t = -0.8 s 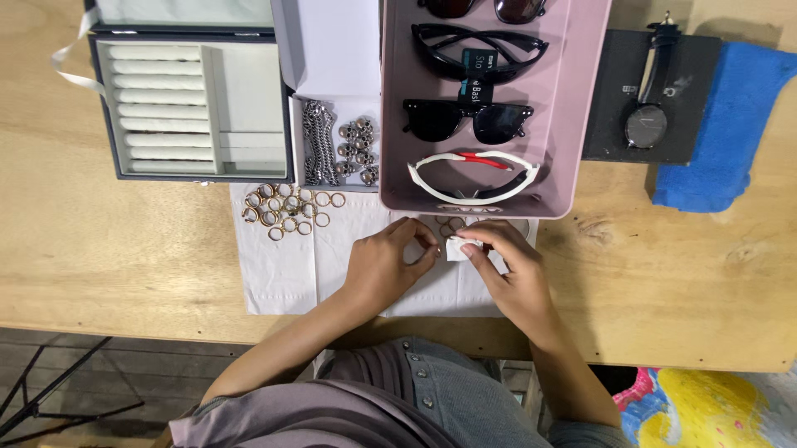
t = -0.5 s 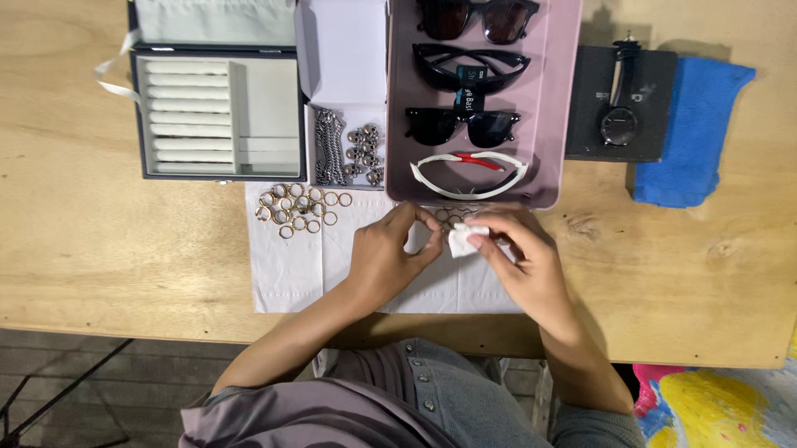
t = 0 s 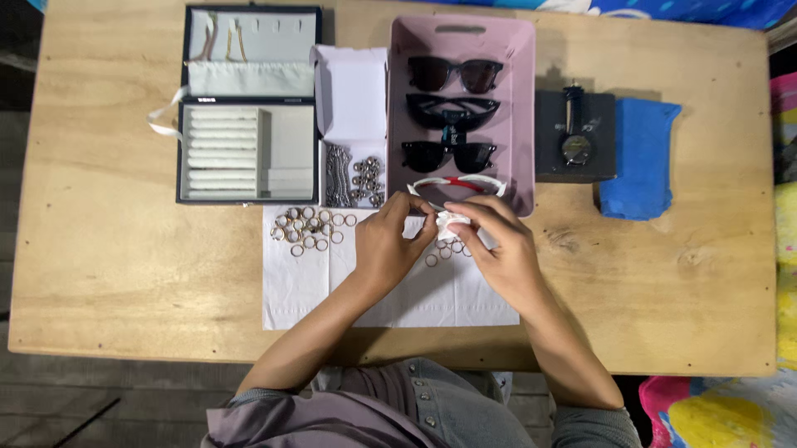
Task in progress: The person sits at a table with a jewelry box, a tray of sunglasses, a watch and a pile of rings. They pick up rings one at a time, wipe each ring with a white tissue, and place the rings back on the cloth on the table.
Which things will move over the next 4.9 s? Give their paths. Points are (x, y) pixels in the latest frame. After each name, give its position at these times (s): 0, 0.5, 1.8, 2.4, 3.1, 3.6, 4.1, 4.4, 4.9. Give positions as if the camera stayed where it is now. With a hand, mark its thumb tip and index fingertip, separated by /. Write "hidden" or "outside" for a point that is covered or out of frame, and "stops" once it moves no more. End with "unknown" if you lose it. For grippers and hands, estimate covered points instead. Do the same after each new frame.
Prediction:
white tissue: (451, 225) (438, 211) (439, 209) (434, 211) (428, 217) (426, 214) (420, 210) (421, 206) (420, 200)
small metal ring: (436, 217) (423, 205) (425, 205) (425, 203) (422, 213) (419, 210) (415, 208) hidden hidden
left hand: (431, 218)/(420, 211) (422, 208)/(410, 201) (420, 213)/(414, 210) (423, 215)/(414, 210) (420, 220)/(413, 214) (418, 215)/(412, 207) stops
right hand: (450, 230)/(448, 205) (433, 220)/(433, 196) (445, 204)/(436, 189) (433, 209)/(435, 201) (431, 221)/(435, 210) (429, 217)/(432, 205) (425, 216)/(425, 209) stops

